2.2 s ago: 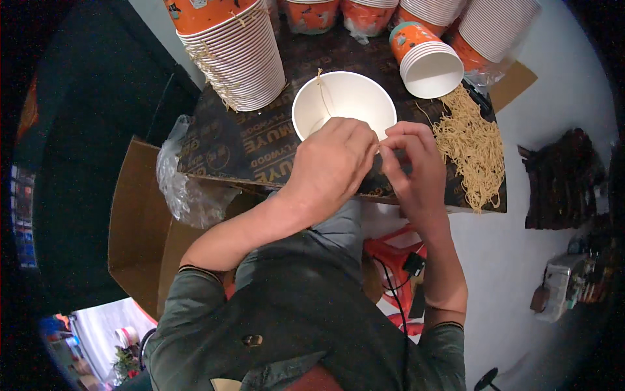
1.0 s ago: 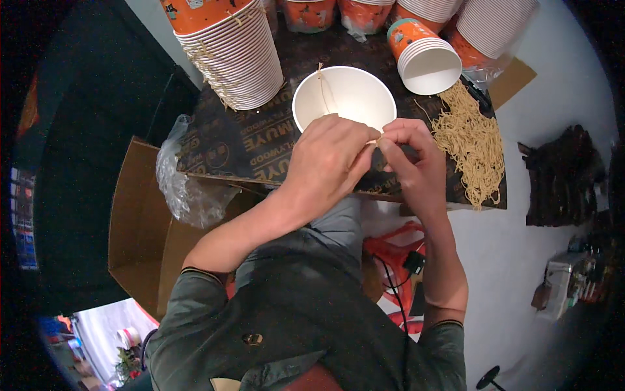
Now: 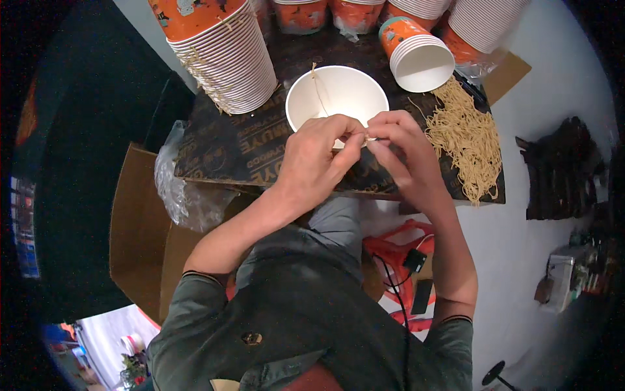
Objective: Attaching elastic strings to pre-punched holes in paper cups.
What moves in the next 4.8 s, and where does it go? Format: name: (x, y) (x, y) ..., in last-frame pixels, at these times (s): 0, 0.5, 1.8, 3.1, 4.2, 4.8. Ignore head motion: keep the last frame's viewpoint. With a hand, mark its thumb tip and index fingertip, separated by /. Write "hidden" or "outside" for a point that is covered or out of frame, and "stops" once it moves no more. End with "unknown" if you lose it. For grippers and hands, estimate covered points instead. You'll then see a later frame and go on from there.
orange paper cup: (337, 105) (337, 106) (334, 114) (200, 58) (194, 6) (194, 6)
orange paper cup: (424, 67) (424, 67) (424, 67) (424, 67) (424, 67) (399, 66)
short stack of orange paper cups: (412, 48) (412, 48) (412, 48) (412, 48) (412, 48) (393, 40)
left hand: (357, 140)/(356, 134) (352, 140)/(351, 134) (350, 171)/(368, 149) (164, 9)/outside (133, 6)/outside (297, 113)/(301, 109)
right hand: (376, 145)/(376, 130) (383, 141)/(389, 132) (369, 120)/(384, 136) (292, 87)/outside outside (433, 62)/(439, 61)

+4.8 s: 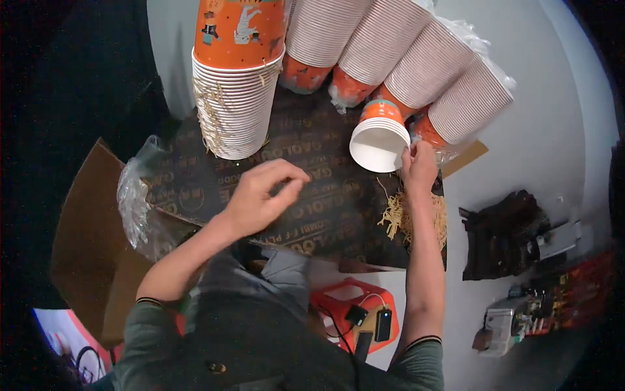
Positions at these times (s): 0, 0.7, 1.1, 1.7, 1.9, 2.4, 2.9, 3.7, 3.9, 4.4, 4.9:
orange paper cup: (379, 149) (369, 155) (380, 151) (320, 184) (318, 182) stops
short stack of orange paper cups: (381, 125) (366, 119) (398, 149) stops
tan elastic string: hidden hidden hidden hidden hidden hidden hidden (400, 226) (372, 244) (354, 240) (358, 232)
left hand: (294, 182)/(298, 178) (346, 172)/(338, 136) (352, 195)/(337, 124) (306, 225)/(280, 154) (307, 227)/(280, 155) (300, 227)/(276, 162) (269, 279)/(272, 255) (396, 273)/(395, 206) (369, 256)/(373, 242) (316, 250)/(323, 256) (332, 246)/(333, 250)
right hand: (408, 151)/(414, 150) (399, 150)/(403, 141) (412, 152)/(409, 147) (400, 199)/(392, 196) (398, 207)/(390, 207) (392, 212)/(388, 210) (411, 195)/(414, 197) (416, 222)/(411, 217) (383, 248)/(381, 240) (386, 238)/(384, 235) (384, 229)/(382, 213)

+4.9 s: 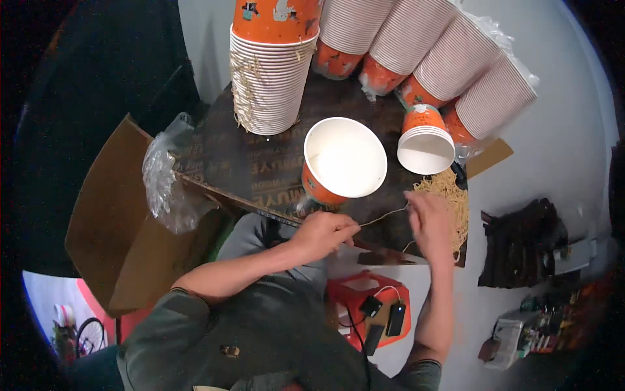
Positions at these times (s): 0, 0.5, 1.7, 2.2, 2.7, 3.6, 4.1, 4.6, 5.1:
orange paper cup: (343, 161) (343, 161) (343, 161) (334, 152) (321, 153) (320, 164) (329, 163) (338, 144) (333, 147)
tan elastic string: (383, 216) (362, 233) (372, 232) (410, 218) (400, 213) (389, 217) (366, 212) (362, 211) (374, 201)
left hand: (356, 228)/(356, 233) (357, 233)/(360, 242) (354, 230)/(359, 225) (344, 181)/(348, 164) (316, 188)/(328, 153) (341, 188)/(347, 171) (358, 179)/(355, 177) (381, 171)/(378, 166) (380, 164)/(376, 169)
right hand: (408, 215)/(408, 199) (363, 243)/(363, 229) (377, 229)/(376, 228) (376, 197)/(380, 193) (351, 177)/(358, 172) (357, 188)/(364, 182) (367, 193)/(371, 185) (366, 192)/(365, 188) (372, 177)/(371, 173)

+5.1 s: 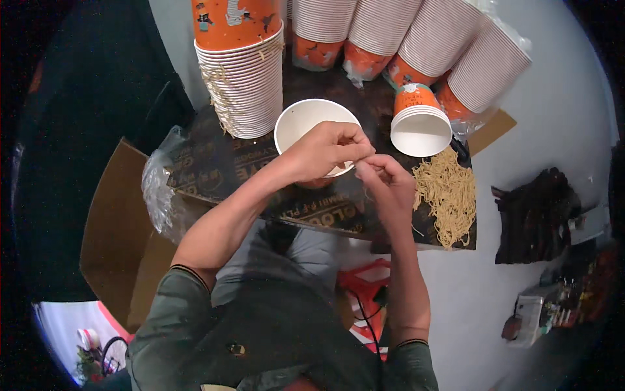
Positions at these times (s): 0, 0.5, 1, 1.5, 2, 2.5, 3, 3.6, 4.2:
orange paper cup: (316, 140) (317, 143) (318, 145) (324, 148) (325, 152) (326, 151) (325, 153) (317, 149) (317, 144)
tan elastic string: (366, 191) (364, 168) (370, 174) (379, 187) (367, 194) (363, 192) (357, 184) (353, 183) (357, 166)
left hand: (366, 151)/(364, 157) (358, 160)/(369, 150) (358, 162)/(362, 159) (361, 167)/(366, 167) (360, 167)/(360, 169) (364, 165)/(363, 168) (363, 170)/(365, 171) (354, 171)/(359, 168) (352, 165)/(353, 160)
right hand: (361, 166)/(360, 161) (367, 164)/(366, 161) (375, 178)/(376, 171) (391, 160)/(389, 149) (396, 146)/(397, 141) (368, 179)/(371, 175) (368, 182)/(373, 176) (357, 177)/(361, 172) (358, 170)/(353, 165)

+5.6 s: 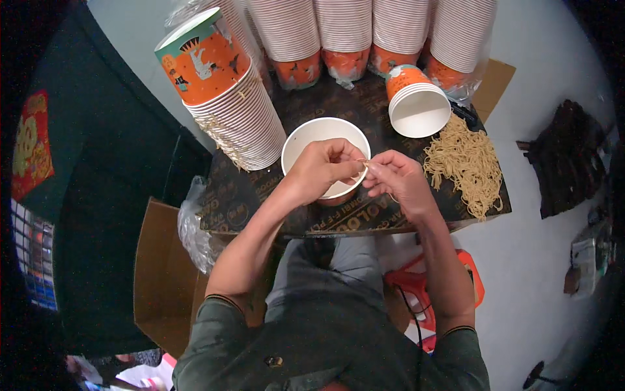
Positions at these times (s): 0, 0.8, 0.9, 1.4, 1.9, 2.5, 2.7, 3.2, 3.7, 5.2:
orange paper cup: (325, 159) (331, 163) (332, 163) (333, 163) (332, 163) (330, 176) (330, 173) (327, 162) stops
tan elastic string: (367, 166) (369, 170) (371, 169) (372, 175) (351, 177) (400, 205) (404, 208) (384, 198) (362, 187) (361, 193)
left hand: (360, 166)/(360, 165) (357, 156)/(356, 160) (357, 154)/(356, 159) (362, 151)/(361, 154) (355, 164)/(358, 157) (335, 180)/(336, 176) (336, 180)/(336, 178) (354, 181)/(351, 179) (356, 173)/(352, 176) (359, 173)/(357, 173)
right hand: (373, 164)/(367, 165) (375, 175)/(373, 175) (376, 180)/(375, 179) (378, 185)/(381, 180) (351, 182)/(352, 180) (350, 187)/(358, 185) (350, 185)/(358, 182) (363, 179)/(368, 174) (372, 177)/(373, 172) (371, 171)/(373, 167)

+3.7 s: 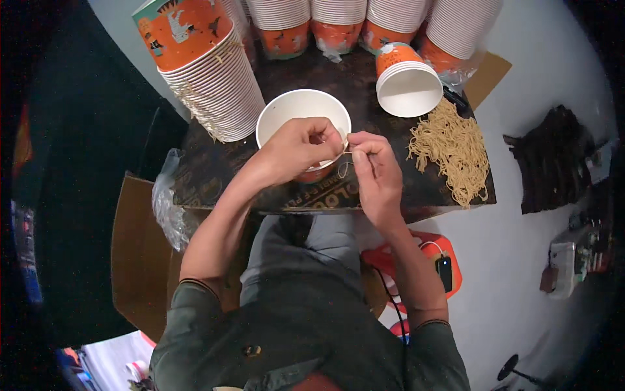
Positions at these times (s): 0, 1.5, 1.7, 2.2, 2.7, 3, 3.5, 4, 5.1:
orange paper cup: (304, 133) (305, 132) (304, 133) (304, 134) (297, 137) (296, 135) (298, 132) (304, 131) (319, 124)
tan elastic string: (344, 164) (342, 170) (343, 172) (344, 176) (344, 153) (341, 150) (343, 168) (343, 171) (358, 148)
left hand: (339, 149)/(335, 151) (342, 149)/(339, 149) (341, 148)/(338, 150) (341, 153)/(333, 151) (337, 158)/(333, 154) (337, 157)/(333, 153) (331, 152)/(324, 151) (327, 156)/(322, 155) (308, 157)/(307, 150)
right hand: (356, 154)/(357, 148) (355, 148)/(357, 144) (354, 151)/(354, 145) (353, 153)/(353, 148) (352, 151)/(343, 148) (349, 151)/(342, 147) (361, 148)/(355, 153) (362, 149)/(348, 161) (427, 131)/(412, 127)

